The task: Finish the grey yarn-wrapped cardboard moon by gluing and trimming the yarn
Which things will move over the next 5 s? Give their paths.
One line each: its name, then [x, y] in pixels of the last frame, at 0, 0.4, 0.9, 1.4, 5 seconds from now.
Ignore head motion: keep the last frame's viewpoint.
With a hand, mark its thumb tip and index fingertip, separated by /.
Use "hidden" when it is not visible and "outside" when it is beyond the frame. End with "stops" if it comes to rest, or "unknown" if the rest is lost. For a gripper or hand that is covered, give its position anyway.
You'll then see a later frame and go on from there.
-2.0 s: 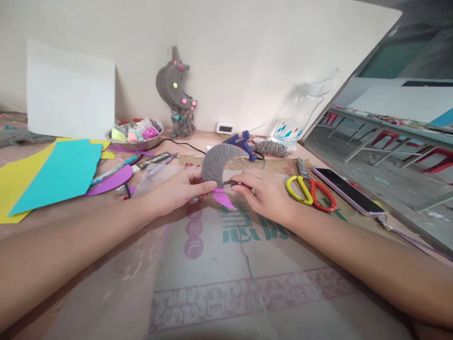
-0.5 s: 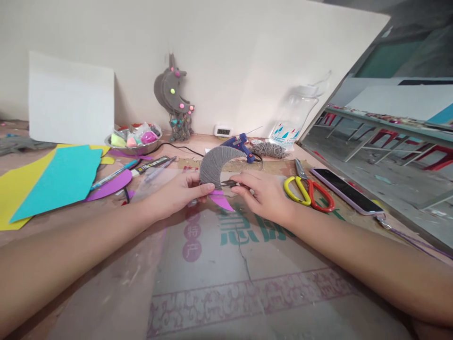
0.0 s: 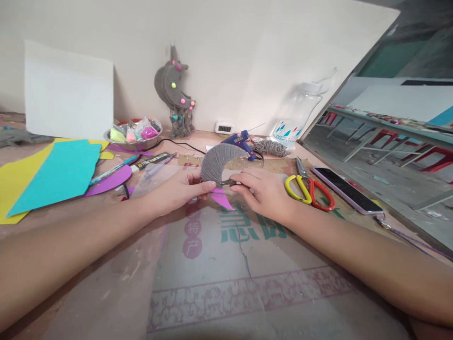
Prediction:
grey yarn-wrapped moon with purple tip: [214, 162] [214, 164] [215, 163] [215, 164] [203, 156]
left hand: [218, 185]/[216, 191] [219, 186]/[215, 193] [219, 185]/[215, 193] [219, 186]/[212, 195] [212, 173]/[204, 186]
right hand: [234, 187]/[230, 182] [234, 187]/[230, 184] [234, 188]/[231, 182] [233, 189]/[230, 184] [245, 154]/[236, 152]

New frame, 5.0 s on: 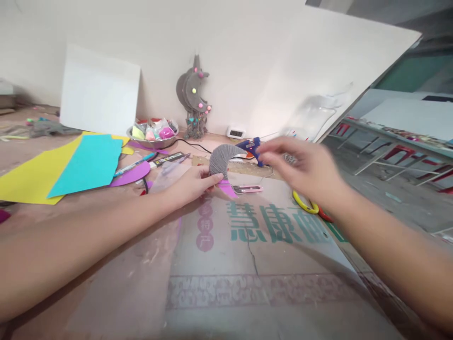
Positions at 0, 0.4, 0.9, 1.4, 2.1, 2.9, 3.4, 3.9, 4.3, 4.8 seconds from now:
grey yarn-wrapped moon with purple tip: [219, 160] [221, 160] [222, 159] [226, 163] [224, 161] [227, 163] [228, 164] [228, 166] [229, 166] [227, 162]
small thread snips: [248, 189] [243, 188] [270, 164] [245, 175] [248, 176] [249, 184] stops
left hand: [227, 176]/[218, 187] [227, 177]/[217, 187] [228, 178]/[220, 187] [229, 182]/[230, 188] [228, 179]/[226, 185] [231, 183]/[225, 191] [231, 184]/[224, 193] [232, 186]/[228, 194] [232, 185]/[225, 194] [230, 182]/[223, 191]
right hand: [260, 161]/[251, 159] [248, 191]/[243, 188] [258, 167]/[259, 157] [230, 180]/[235, 186] [236, 180]/[238, 186] [249, 191]/[242, 178] [250, 190]/[243, 182] stops

